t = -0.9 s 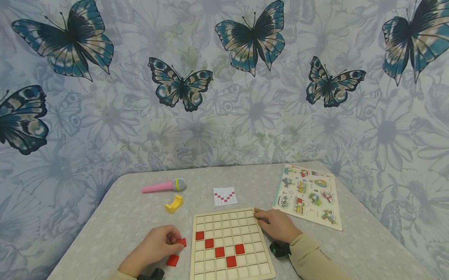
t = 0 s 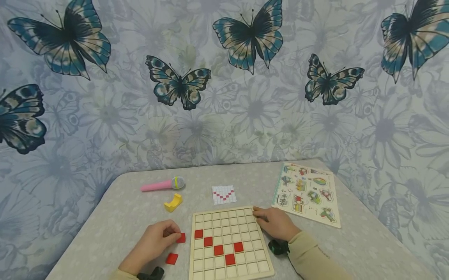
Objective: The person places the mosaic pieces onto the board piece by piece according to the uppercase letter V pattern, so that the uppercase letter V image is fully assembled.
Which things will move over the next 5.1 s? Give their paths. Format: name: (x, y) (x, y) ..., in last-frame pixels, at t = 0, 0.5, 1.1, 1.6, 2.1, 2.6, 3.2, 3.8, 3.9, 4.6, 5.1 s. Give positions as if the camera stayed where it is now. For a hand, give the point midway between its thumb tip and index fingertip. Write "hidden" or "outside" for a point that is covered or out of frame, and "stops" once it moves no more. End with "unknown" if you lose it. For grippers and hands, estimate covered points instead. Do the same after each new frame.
red square mosaic tile: (181, 238) (180, 234) (185, 234) (201, 236) (230, 235) (243, 229) (246, 238) (248, 240) (249, 239) (248, 236) (246, 236)
left hand: (175, 234) (173, 230) (178, 230) (194, 232) (222, 231) (235, 226) (239, 233) (244, 238) (244, 240) (242, 236) (209, 230)

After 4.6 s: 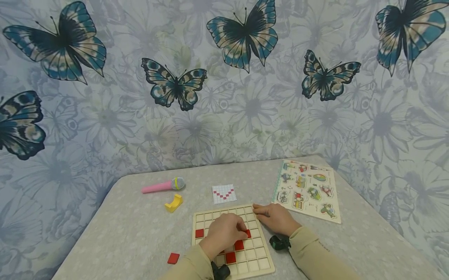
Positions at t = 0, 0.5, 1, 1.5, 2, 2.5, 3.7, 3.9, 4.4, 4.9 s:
red square mosaic tile: (173, 258) (173, 258) (173, 258) (174, 257) (174, 256) (175, 252) (184, 242) (193, 238) (221, 225) (245, 220)
left hand: (242, 235) (208, 229) (171, 247) (171, 257) (171, 251) (171, 247) (178, 236) (186, 233) (215, 221) (238, 218)

